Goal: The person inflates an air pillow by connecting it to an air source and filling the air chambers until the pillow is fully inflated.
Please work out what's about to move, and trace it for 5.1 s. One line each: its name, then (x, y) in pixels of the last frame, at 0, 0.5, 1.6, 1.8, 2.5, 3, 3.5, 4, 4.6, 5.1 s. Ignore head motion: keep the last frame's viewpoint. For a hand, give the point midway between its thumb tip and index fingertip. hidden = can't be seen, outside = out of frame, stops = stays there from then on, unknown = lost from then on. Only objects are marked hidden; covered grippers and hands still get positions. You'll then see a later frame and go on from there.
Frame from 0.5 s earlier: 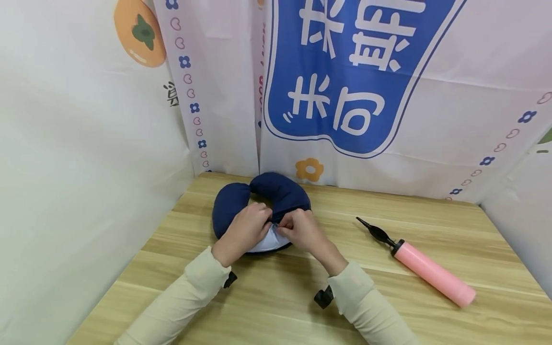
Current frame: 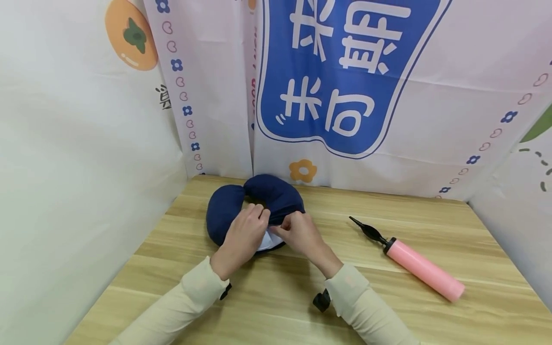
navy blue U-shaped neck pillow: (256, 207) (256, 208) (255, 215) (254, 216) (279, 208) (275, 214) (275, 216) (275, 214) (277, 204) (279, 205)
left hand: (257, 220) (253, 221) (253, 238) (251, 239) (229, 208) (260, 259) (265, 260) (264, 252) (266, 236) (259, 234)
right hand: (269, 234) (267, 234) (298, 216) (297, 217) (279, 242) (268, 253) (267, 261) (270, 251) (271, 229) (276, 230)

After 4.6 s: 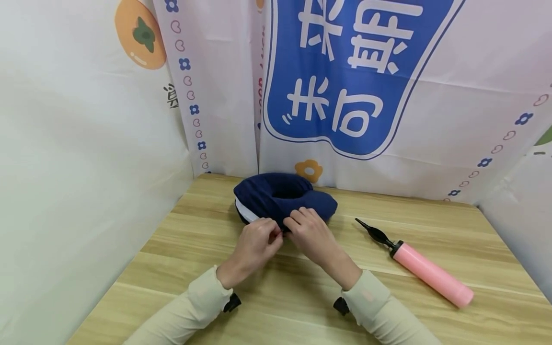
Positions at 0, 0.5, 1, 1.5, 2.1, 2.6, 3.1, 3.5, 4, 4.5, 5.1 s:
left hand: (272, 236) (265, 234) (265, 234) (262, 235) (259, 227) (256, 228) (253, 233) (252, 233) (246, 230) (253, 231) unknown
right hand: (277, 229) (282, 230) (277, 233) (283, 230) (291, 228) (276, 229) (280, 230) (284, 232) stops

